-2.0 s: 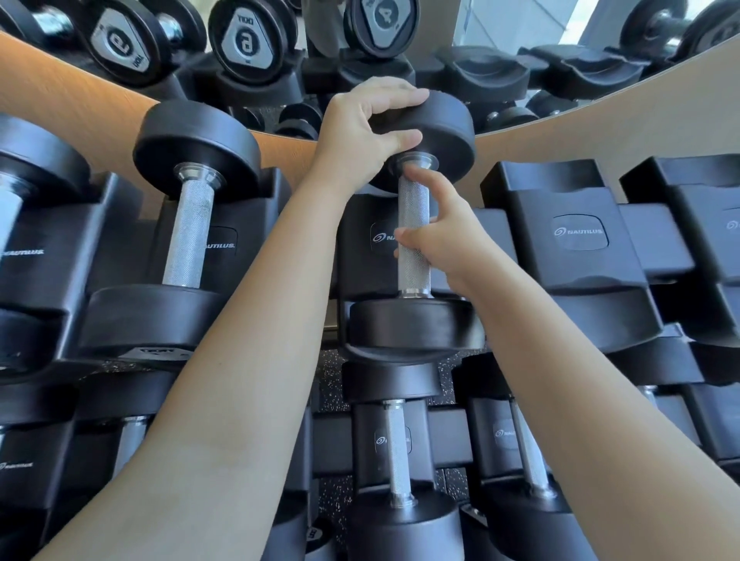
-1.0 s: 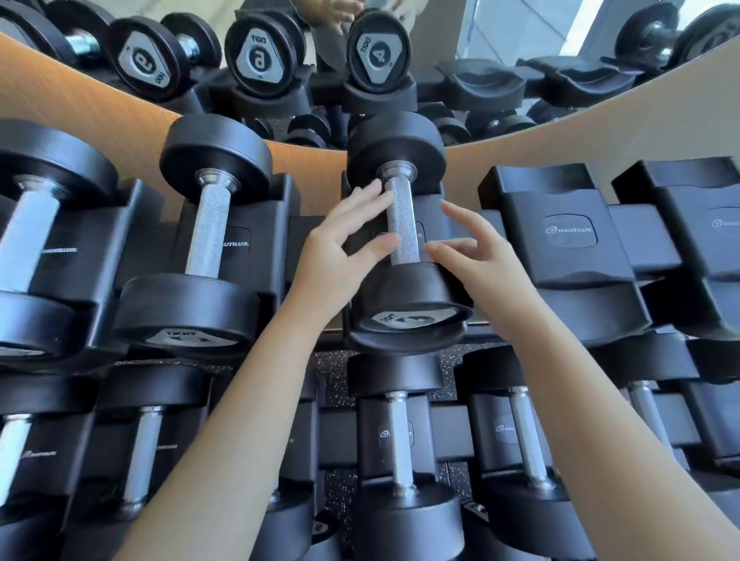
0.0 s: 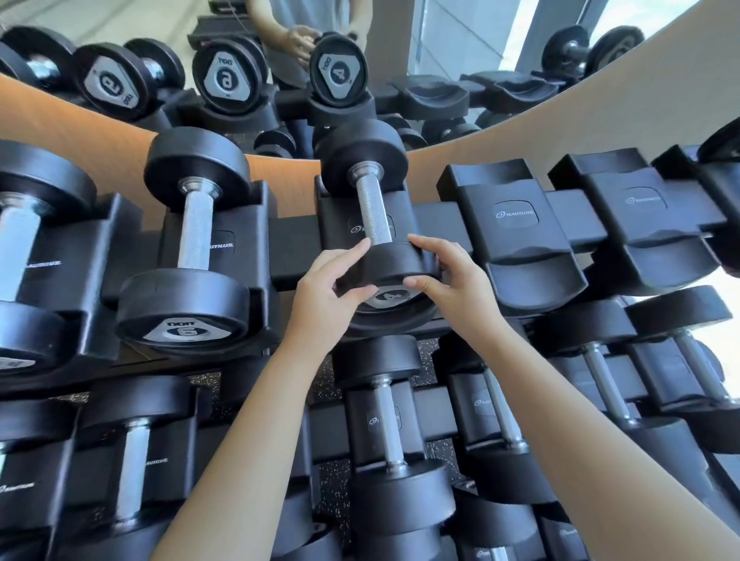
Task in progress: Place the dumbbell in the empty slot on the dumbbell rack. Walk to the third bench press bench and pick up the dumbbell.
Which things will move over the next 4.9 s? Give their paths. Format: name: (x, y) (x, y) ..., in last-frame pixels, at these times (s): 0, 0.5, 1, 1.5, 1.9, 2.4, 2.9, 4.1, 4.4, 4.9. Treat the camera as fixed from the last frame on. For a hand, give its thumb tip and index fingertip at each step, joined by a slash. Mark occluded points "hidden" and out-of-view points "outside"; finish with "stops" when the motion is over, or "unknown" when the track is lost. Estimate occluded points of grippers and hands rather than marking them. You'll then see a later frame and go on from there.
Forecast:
left hand: (373, 288)/(367, 233) (382, 279)/(382, 234) (366, 284)/(359, 233) (388, 277)/(387, 231) (377, 282)/(371, 235) (370, 314)/(355, 260) (373, 411)/(373, 380) outside outside unknown
right hand: (399, 280)/(404, 236) (414, 281)/(419, 241) (399, 277)/(394, 239) (416, 280)/(420, 239) (408, 280)/(412, 241) (415, 312)/(429, 261) (430, 423)/(429, 370) outside outside unknown

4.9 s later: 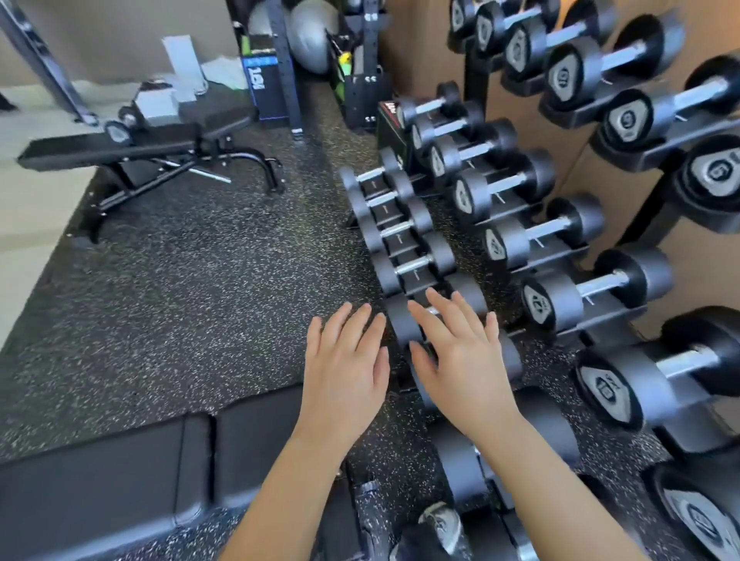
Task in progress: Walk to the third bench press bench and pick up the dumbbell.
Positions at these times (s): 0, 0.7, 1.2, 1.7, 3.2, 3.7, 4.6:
left hand: (381, 348)/(377, 323) outside outside outside outside outside outside
right hand: (415, 347)/(412, 308) outside outside outside outside outside outside

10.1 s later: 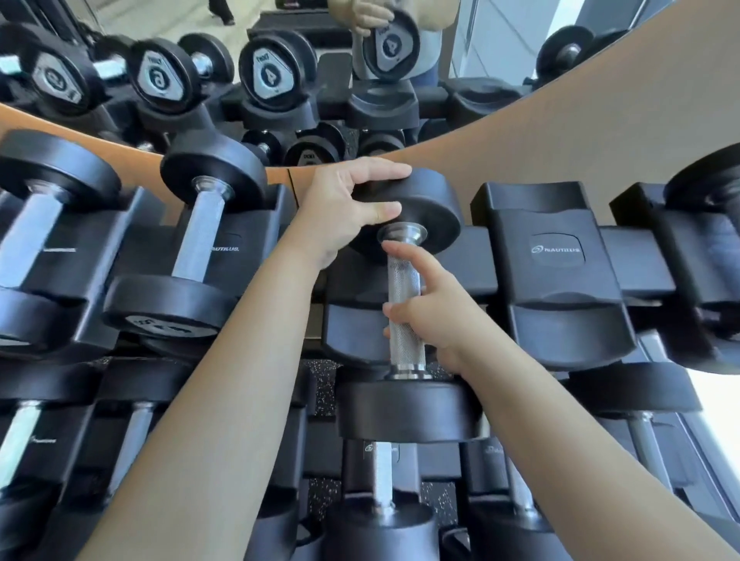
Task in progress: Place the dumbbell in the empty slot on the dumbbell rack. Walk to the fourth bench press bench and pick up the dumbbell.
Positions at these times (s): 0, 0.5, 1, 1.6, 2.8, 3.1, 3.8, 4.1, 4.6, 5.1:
black 4 kg dumbbell with chrome handle: (406, 307) (391, 260) (384, 255) (389, 233) (399, 233) (395, 231) (374, 213) stops
left hand: (402, 212)/(411, 165) (389, 161)/(395, 118) (370, 170)/(372, 132) (357, 311)/(357, 271) (378, 313)/(372, 260) (381, 315)/(370, 263) (348, 422)/(337, 374) outside/(349, 539) outside unknown
right hand: (389, 302)/(376, 239) (372, 235)/(372, 185) (359, 235)/(359, 192) (380, 275)/(373, 269) (406, 328)/(406, 278) (406, 327)/(410, 276) (433, 420)/(428, 358) (434, 546)/(418, 492) outside unknown

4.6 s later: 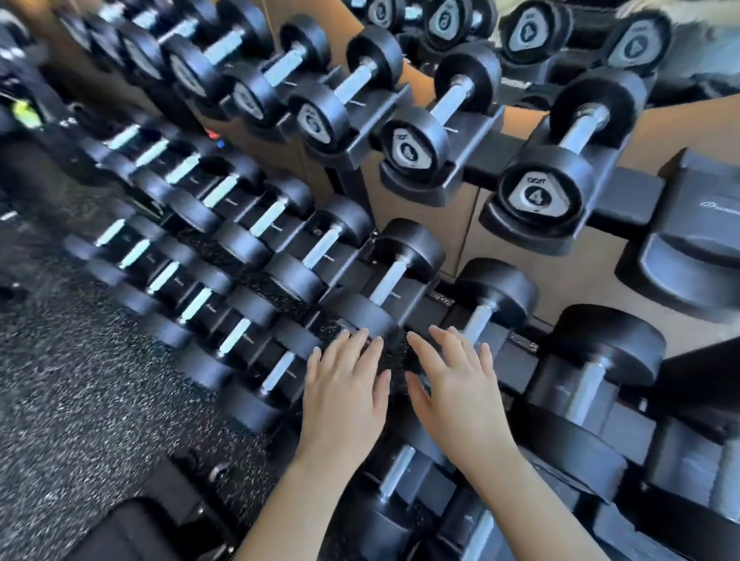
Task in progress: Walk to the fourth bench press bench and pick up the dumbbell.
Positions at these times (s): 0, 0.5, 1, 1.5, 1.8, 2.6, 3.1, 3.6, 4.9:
left hand: (384, 370)/(376, 346) (82, 542)/(92, 488) outside outside outside outside outside outside outside
right hand: (414, 388)/(419, 344) (176, 511)/(179, 458) outside outside outside outside outside outside outside

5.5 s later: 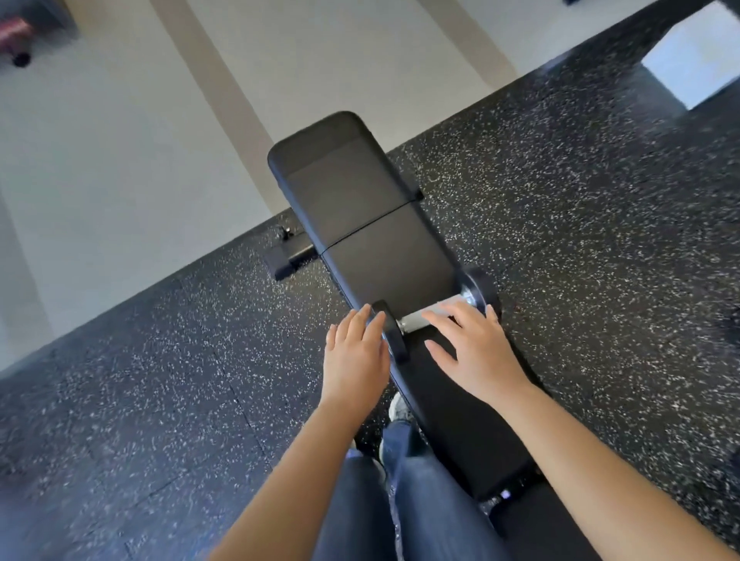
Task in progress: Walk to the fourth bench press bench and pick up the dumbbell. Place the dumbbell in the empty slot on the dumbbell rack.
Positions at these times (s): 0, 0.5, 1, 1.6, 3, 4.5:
left hand: (378, 350)/(376, 322) (391, 338)/(381, 322) (409, 337)/(390, 310) (403, 337)/(397, 304) unknown
right hand: (431, 339)/(428, 314) (422, 342)/(413, 316) (412, 325)/(399, 310) (413, 337)/(406, 324) unknown

